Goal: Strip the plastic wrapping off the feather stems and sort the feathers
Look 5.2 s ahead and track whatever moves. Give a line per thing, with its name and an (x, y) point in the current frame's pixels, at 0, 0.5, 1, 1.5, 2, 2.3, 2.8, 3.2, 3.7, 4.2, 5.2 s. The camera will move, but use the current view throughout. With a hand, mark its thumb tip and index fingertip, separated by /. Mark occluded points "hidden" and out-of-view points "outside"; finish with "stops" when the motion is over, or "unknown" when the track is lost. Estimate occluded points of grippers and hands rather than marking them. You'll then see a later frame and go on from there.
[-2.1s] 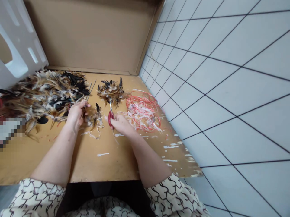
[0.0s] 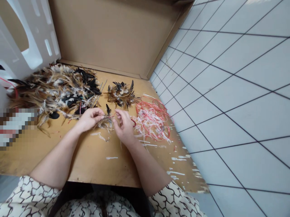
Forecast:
small tan feather bunch: (105, 119) (112, 115) (108, 118) stops
left hand: (106, 118)/(103, 118) (105, 112)/(102, 109) (116, 119)/(110, 120) (113, 119)/(108, 116) (113, 118)/(107, 113) (112, 118)/(107, 114) (114, 119)/(109, 116) (115, 124)/(112, 119) (116, 124)/(111, 120) (116, 125)/(110, 120) (115, 123)/(109, 124)
right hand: (114, 119)/(113, 110) (114, 120)/(113, 122) (112, 123)/(111, 123) (112, 124)/(111, 125) (113, 126)/(111, 129) (114, 127)/(113, 130) (114, 125)/(113, 123) (113, 124)/(114, 126) stops

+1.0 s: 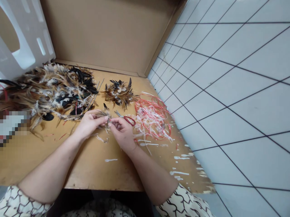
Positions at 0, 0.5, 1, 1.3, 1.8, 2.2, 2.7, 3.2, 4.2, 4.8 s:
left hand: (113, 118)/(107, 119) (110, 118)/(105, 115) (109, 117)/(103, 112) (109, 117)/(103, 113) (111, 118)/(106, 115) (113, 124)/(109, 118) (114, 123)/(108, 119) (114, 124)/(108, 119) (112, 122)/(107, 123) (114, 124)/(108, 123)
right hand: (109, 123)/(108, 123) (109, 123)/(108, 124) (110, 126)/(109, 129) (111, 127)/(110, 130) (112, 125)/(111, 122) (110, 124)/(111, 125) stops

